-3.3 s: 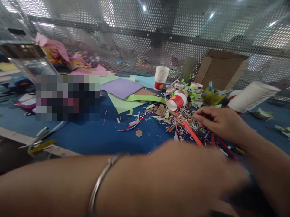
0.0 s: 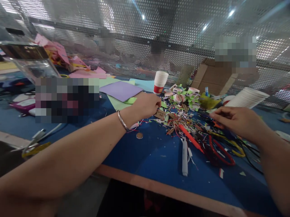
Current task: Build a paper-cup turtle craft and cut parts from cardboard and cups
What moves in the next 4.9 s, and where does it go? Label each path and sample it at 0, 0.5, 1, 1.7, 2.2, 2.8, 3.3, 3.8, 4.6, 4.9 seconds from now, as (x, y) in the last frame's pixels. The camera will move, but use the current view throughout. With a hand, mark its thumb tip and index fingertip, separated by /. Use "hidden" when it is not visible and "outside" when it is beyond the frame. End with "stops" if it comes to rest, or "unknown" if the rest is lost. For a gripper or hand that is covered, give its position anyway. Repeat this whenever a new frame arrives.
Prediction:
small brown cardboard piece: (160, 115) (161, 115) (187, 116) (172, 102) (175, 106) (196, 115) (184, 106) (183, 106) (181, 99) (180, 98)
red and yellow scissors: (220, 145) (220, 145) (220, 145) (220, 145) (222, 139) (202, 133) (208, 121) (211, 117) (214, 119) (215, 116)
left hand: (158, 106)/(159, 108) (162, 113)/(162, 107) (183, 118)/(184, 113) (171, 105)/(171, 98) (176, 109)/(177, 105) (195, 116)/(191, 115) (184, 108)/(182, 107) (183, 109)/(181, 105) (180, 103)/(180, 101) (180, 101)/(181, 100)
right hand: (210, 115)/(213, 119) (217, 121)/(220, 125) (196, 121)/(194, 123) (214, 137)/(221, 141) (218, 139)/(223, 141) (197, 130)/(194, 130) (199, 120)/(198, 113) (202, 120)/(204, 110) (220, 106)/(202, 119) (231, 105)/(201, 116)

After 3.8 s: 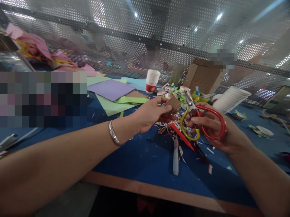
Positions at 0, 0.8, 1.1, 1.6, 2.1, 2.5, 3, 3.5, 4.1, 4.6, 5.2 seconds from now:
small brown cardboard piece: (174, 105) (171, 98) (170, 97) (173, 99) (178, 103) (179, 107) (180, 107) (180, 109) (182, 110) (182, 111) (180, 112)
red and yellow scissors: (197, 116) (199, 118) (199, 115) (194, 121) (194, 123) (197, 126) (196, 128) stops
left hand: (173, 108)/(172, 105) (170, 102)/(171, 100) (170, 100)/(171, 99) (172, 102)/(172, 104) (175, 107)/(175, 110) (177, 112)/(175, 115) (177, 113)/(175, 116) (176, 114)/(177, 116) (178, 116)/(176, 118) (179, 117)/(179, 119) (180, 117)/(176, 120)
right hand: (191, 119)/(193, 109) (208, 105)/(191, 118) (217, 103)/(190, 115) (182, 127)/(184, 120) (180, 130)/(182, 120) (179, 131)/(188, 134) (179, 130)/(182, 133) (179, 128)/(181, 132) (179, 129)/(177, 130) (179, 129)/(180, 133) (179, 128)/(179, 132)

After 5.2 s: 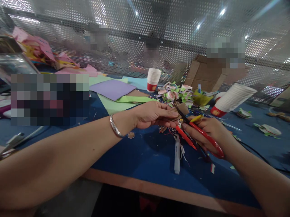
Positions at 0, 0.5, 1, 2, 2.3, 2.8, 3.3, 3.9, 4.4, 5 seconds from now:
small brown cardboard piece: (181, 110) (176, 114) (174, 110) (170, 104) (174, 106) (179, 108) (179, 109) (180, 111) (177, 110) (179, 112)
left hand: (182, 115)/(178, 119) (182, 113)/(178, 117) (160, 106)/(156, 112) (172, 104)/(170, 102) (178, 104)/(176, 106) (181, 108)/(179, 108) (181, 107)/(180, 109) (183, 109)/(179, 109) (183, 109)/(178, 109) (186, 114)/(178, 113)
right hand: (180, 126)/(180, 130) (180, 125)/(182, 129) (182, 123)/(188, 127) unknown

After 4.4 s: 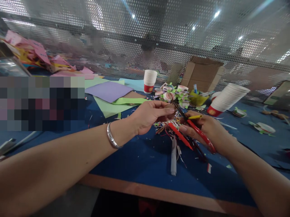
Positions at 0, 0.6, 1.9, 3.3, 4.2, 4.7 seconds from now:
left hand: (177, 110)/(173, 110) (181, 115)/(173, 114) (183, 115)/(174, 115) (180, 110)/(176, 114) (156, 108)/(156, 110) (149, 112)/(148, 108)

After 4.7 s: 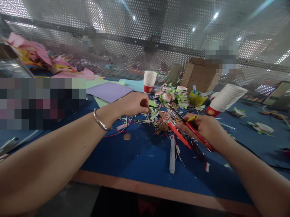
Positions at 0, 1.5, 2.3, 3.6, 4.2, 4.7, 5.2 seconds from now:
red and yellow scissors: (191, 126) (193, 126) (195, 123) (195, 126) (198, 126) (196, 123) (194, 124)
left hand: (148, 112)/(148, 108) (176, 114)/(175, 114) (176, 113)/(172, 113) (176, 110)/(169, 108) (179, 112)/(171, 112) (175, 109)/(171, 108) (173, 106)/(169, 105)
right hand: (175, 127)/(186, 130) (178, 129)/(185, 131) (177, 123)/(193, 131) (178, 132)/(185, 130) (179, 124)/(196, 133) (179, 125)/(190, 129) (180, 138)/(184, 127)

